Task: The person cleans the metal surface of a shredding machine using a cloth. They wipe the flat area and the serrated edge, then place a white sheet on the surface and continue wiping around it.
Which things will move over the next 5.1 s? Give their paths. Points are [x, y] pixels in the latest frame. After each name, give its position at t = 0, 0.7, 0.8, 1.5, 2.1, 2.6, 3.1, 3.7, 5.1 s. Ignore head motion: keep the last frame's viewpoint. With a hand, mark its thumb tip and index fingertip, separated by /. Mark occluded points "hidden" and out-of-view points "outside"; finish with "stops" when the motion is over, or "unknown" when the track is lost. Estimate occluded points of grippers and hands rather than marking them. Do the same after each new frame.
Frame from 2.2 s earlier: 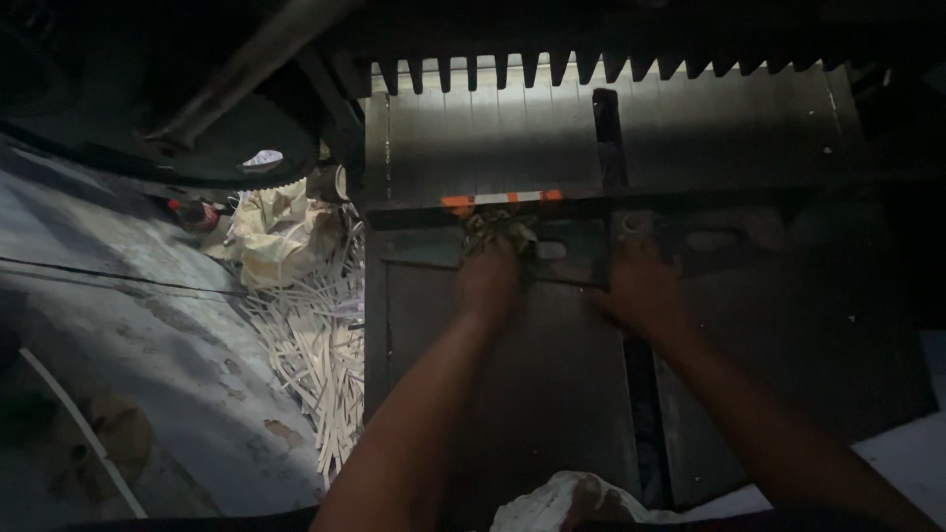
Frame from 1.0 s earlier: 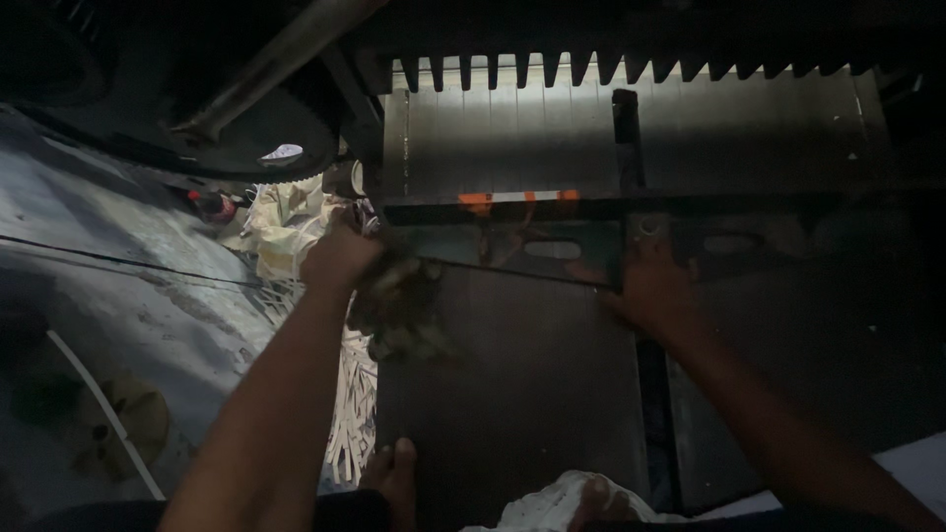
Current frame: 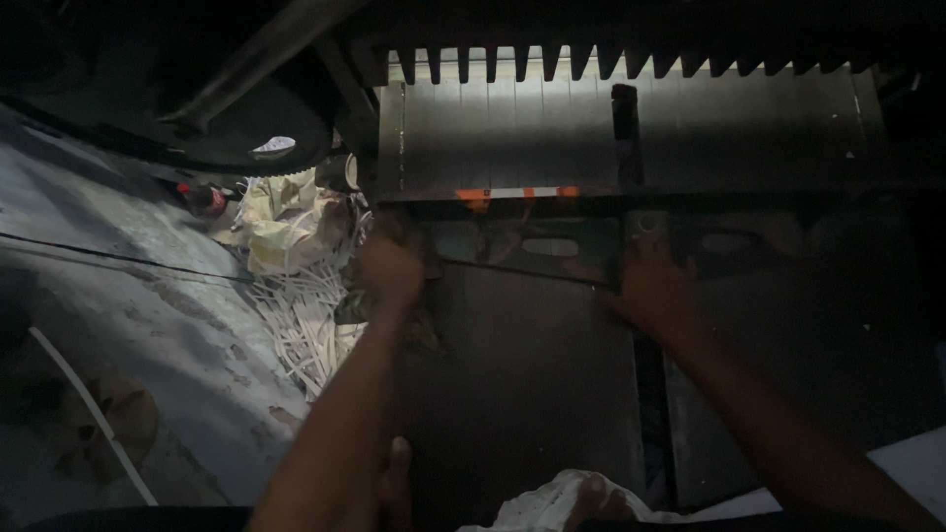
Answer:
crumpled olive-green cloth: [393, 288] [375, 264] [388, 258] [392, 252] [415, 231] [400, 254] [423, 289] [568, 304] [566, 328]
left hand: [418, 235]/[399, 232] [447, 251]/[442, 226] [461, 261]/[459, 251] [462, 253]/[455, 222] [398, 216]/[377, 213] [469, 244]/[455, 222] [509, 314]/[494, 316] [541, 225]/[535, 219] [604, 263]/[603, 241]

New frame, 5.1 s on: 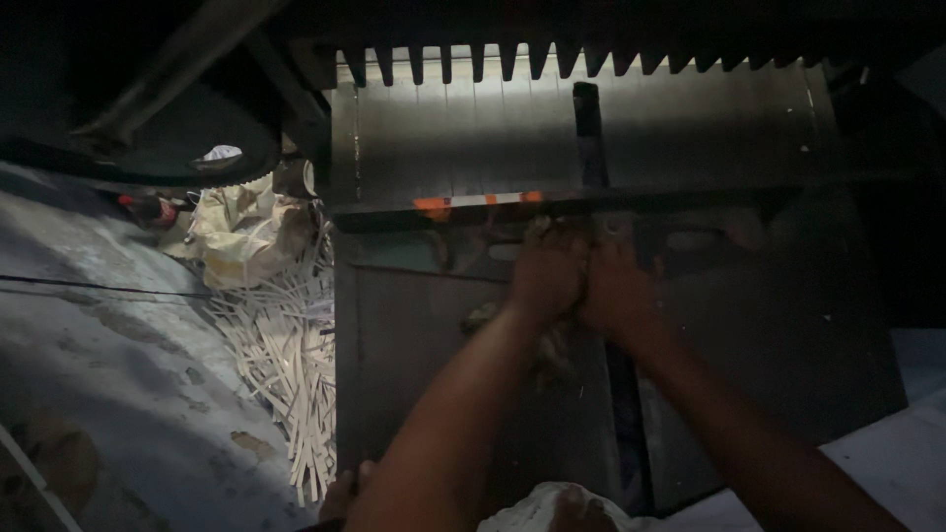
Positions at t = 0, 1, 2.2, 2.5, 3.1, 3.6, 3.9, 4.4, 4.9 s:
crumpled olive-green cloth: [544, 328] [517, 306] [565, 365] [582, 299] [591, 296] [582, 308] [582, 311] [670, 324] [714, 275]
left hand: [579, 260]/[576, 238] [483, 264]/[461, 233] [550, 308]/[534, 309] [580, 244]/[588, 258] [606, 213]/[603, 207] [583, 202]/[572, 195] [575, 203]/[571, 196] [582, 199]/[578, 195] [588, 207]/[580, 198]
right hand: [561, 299]/[591, 247] [571, 303]/[599, 241] [578, 298]/[596, 252] [582, 279]/[612, 233] [598, 258]/[629, 237] [593, 278]/[589, 228] [585, 263]/[589, 236] [734, 272]/[714, 272] [754, 223]/[763, 224]

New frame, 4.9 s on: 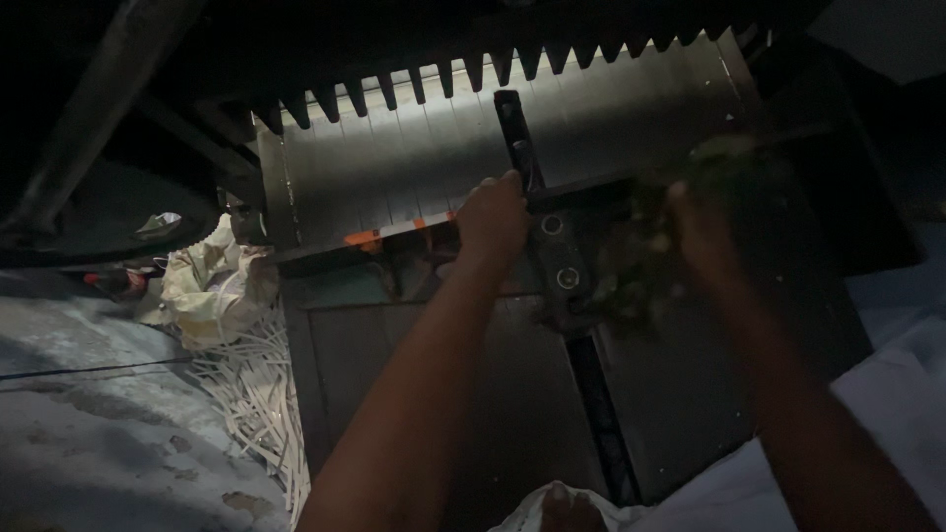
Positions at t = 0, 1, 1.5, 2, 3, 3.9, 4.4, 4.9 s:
crumpled olive-green cloth: [658, 244] [606, 242] [640, 244] [665, 215] [675, 245] [701, 273] [745, 241] [746, 253]
right hand: [683, 187]/[696, 187] [614, 258]/[616, 230] [654, 227]/[660, 213] [611, 240]/[608, 207] [665, 219]/[683, 192] [725, 245]/[747, 251] [792, 180]/[827, 154] [760, 188]/[777, 166]

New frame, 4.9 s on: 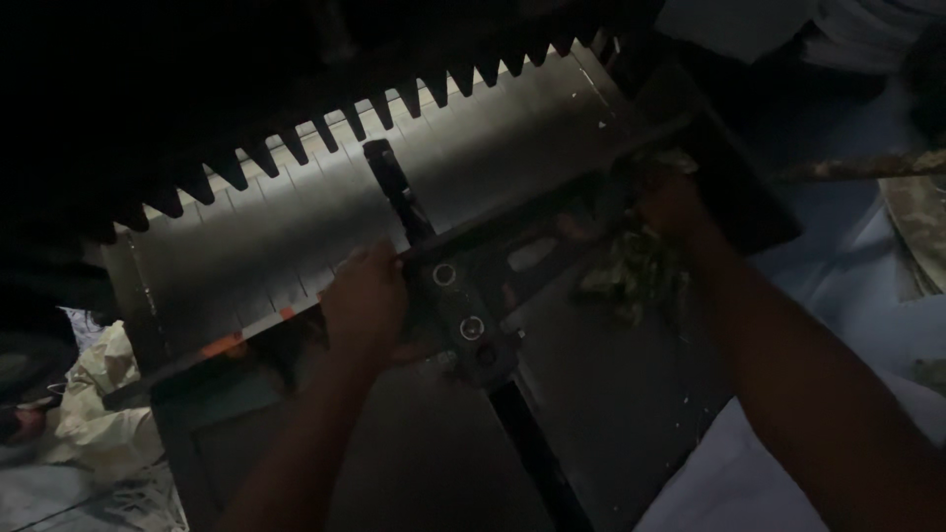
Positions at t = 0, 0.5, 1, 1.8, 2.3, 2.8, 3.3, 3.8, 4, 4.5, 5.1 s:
crumpled olive-green cloth: [641, 259] [624, 278] [634, 283] [666, 337] [673, 379] [668, 446] [734, 395] [779, 441] stops
long white paper sheet: [746, 480] [746, 480] [746, 480] [746, 480] [746, 480] [746, 480] [746, 480] outside outside outside outside
left hand: [395, 260]/[388, 260] [396, 262]/[388, 265] [449, 318]/[432, 279] [511, 361]/[495, 333] [519, 380]/[508, 352] [523, 376]/[508, 344] [546, 427]/[538, 416] outside outside outside outside/[752, 506]
right hand: [641, 196]/[651, 173] [616, 222]/[618, 202] [617, 231]/[618, 225] [643, 328]/[639, 266] [654, 369]/[650, 331] [647, 453]/[638, 429] [701, 393]/[708, 364] [722, 436]/[740, 384] [792, 462]/[849, 441] outside outside

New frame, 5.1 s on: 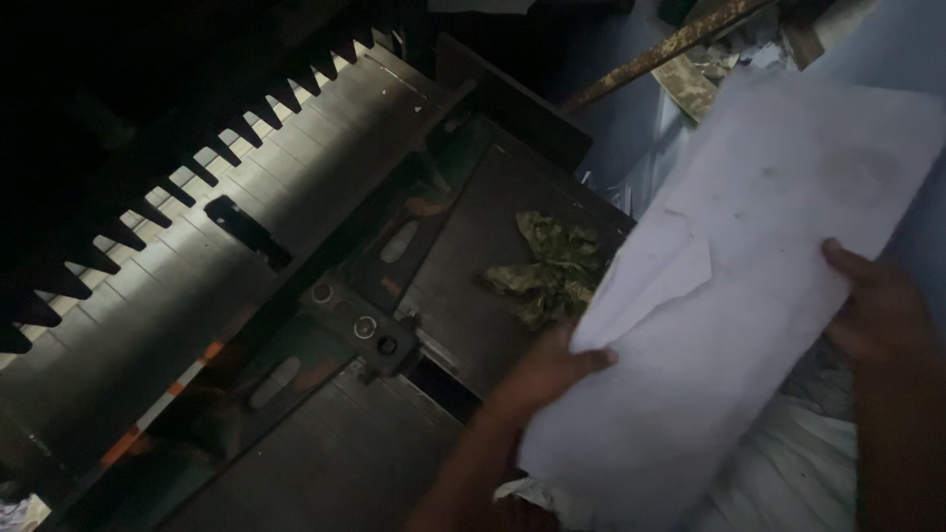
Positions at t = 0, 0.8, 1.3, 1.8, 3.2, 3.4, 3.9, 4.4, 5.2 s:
crumpled olive-green cloth: [550, 269] [550, 269] [546, 253] [523, 260] [573, 262] [579, 265] [687, 262] [587, 205] [542, 187]
long white paper sheet: [724, 296] [446, 254] [388, 293] [386, 306] [393, 287] stops
left hand: [614, 355]/[608, 338] [365, 302]/[365, 280] [328, 330]/[319, 314] [314, 343]/[276, 326] [502, 375]/[507, 351] [503, 378]/[512, 350] [511, 371]/[514, 343] [507, 372]/[510, 346] [510, 379]/[510, 346]
right hand: [821, 240]/[826, 222] [545, 224]/[550, 220] [515, 312]/[538, 270] [524, 304]/[538, 260] [552, 300]/[549, 276] [561, 298]/[559, 281] [665, 273]/[692, 246] [551, 244]/[559, 222] [528, 199]/[526, 192]

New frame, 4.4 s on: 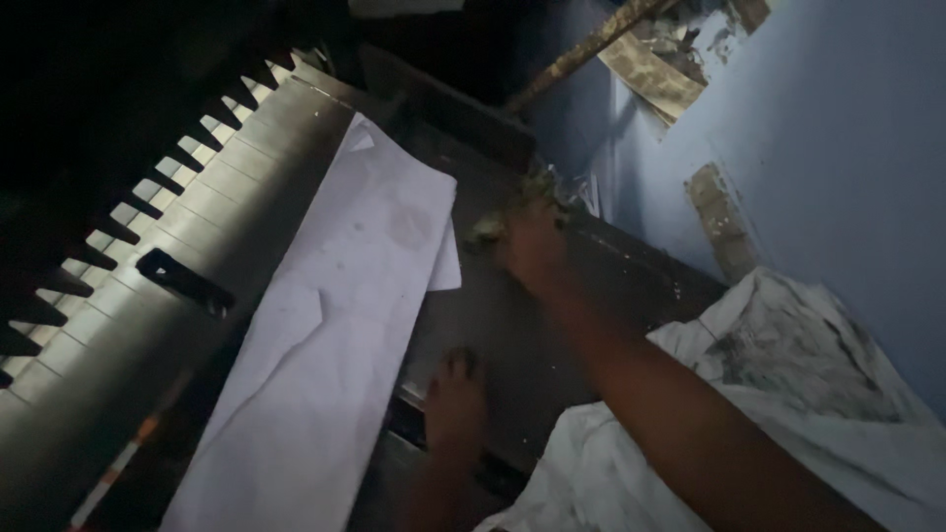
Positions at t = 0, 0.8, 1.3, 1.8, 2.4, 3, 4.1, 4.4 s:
crumpled olive-green cloth: [523, 207] [482, 192] [510, 204] [569, 227] [645, 269] [627, 256] [611, 295] [653, 264]
right hand: [505, 245]/[510, 220] [476, 199]/[474, 192] [507, 220]/[518, 215] [579, 252]/[585, 245] [651, 285]/[661, 278] [645, 253]/[662, 242] [606, 346]/[608, 329] [640, 289]/[649, 270]

